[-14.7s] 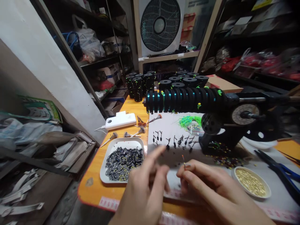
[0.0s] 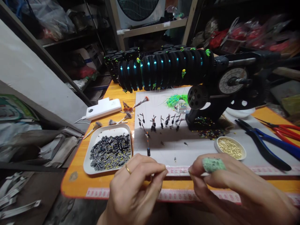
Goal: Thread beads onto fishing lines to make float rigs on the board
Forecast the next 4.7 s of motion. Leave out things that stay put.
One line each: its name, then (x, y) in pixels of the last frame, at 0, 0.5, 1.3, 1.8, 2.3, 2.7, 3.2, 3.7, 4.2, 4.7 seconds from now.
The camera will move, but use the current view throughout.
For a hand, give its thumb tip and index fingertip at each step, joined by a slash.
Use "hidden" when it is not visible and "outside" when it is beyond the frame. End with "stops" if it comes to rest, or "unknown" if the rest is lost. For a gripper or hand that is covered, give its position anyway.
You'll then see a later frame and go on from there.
fishing line rig with black sinker and orange beads: (149, 152) (155, 152) (153, 154) (150, 153) (151, 153) (158, 159) (155, 156) (150, 153) (150, 151) (149, 150)
tiny brass swivel: hidden hidden (167, 171) (168, 169) hidden hidden hidden hidden hidden (165, 179)
left hand: (159, 169)/(167, 173) (167, 171)/(179, 171) (163, 175)/(170, 182) (162, 172)/(169, 175) (156, 170)/(162, 180) (175, 183)/(160, 182) (166, 180)/(162, 182) (158, 176)/(162, 178) (162, 177)/(174, 178) (162, 180)/(163, 185)
right hand: (197, 184)/(198, 193) (185, 177)/(180, 186) (177, 169)/(169, 171) (176, 171)/(172, 183) (172, 171)/(166, 176) (174, 175)/(163, 180) (179, 177)/(168, 181) (179, 172)/(175, 176) (178, 175)/(173, 181) (174, 176)/(169, 184)

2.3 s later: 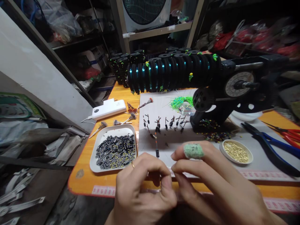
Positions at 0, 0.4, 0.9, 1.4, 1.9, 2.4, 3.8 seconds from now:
fishing line rig with black sinker and orange beads: (157, 153) (164, 159) (161, 156) (156, 153) (156, 151) (155, 150) (152, 151)
left hand: (162, 170)/(169, 179) (182, 182)/(167, 181) (172, 180)/(169, 181) (164, 176)/(169, 177) (168, 176)/(180, 178) (168, 180)/(170, 185) (164, 181)/(166, 184)
right hand: (178, 171)/(173, 176) (180, 176)/(170, 179) (186, 178)/(175, 181) (184, 172)/(181, 176) (184, 176)/(180, 181) (180, 176)/(175, 184) (177, 180)/(171, 182)

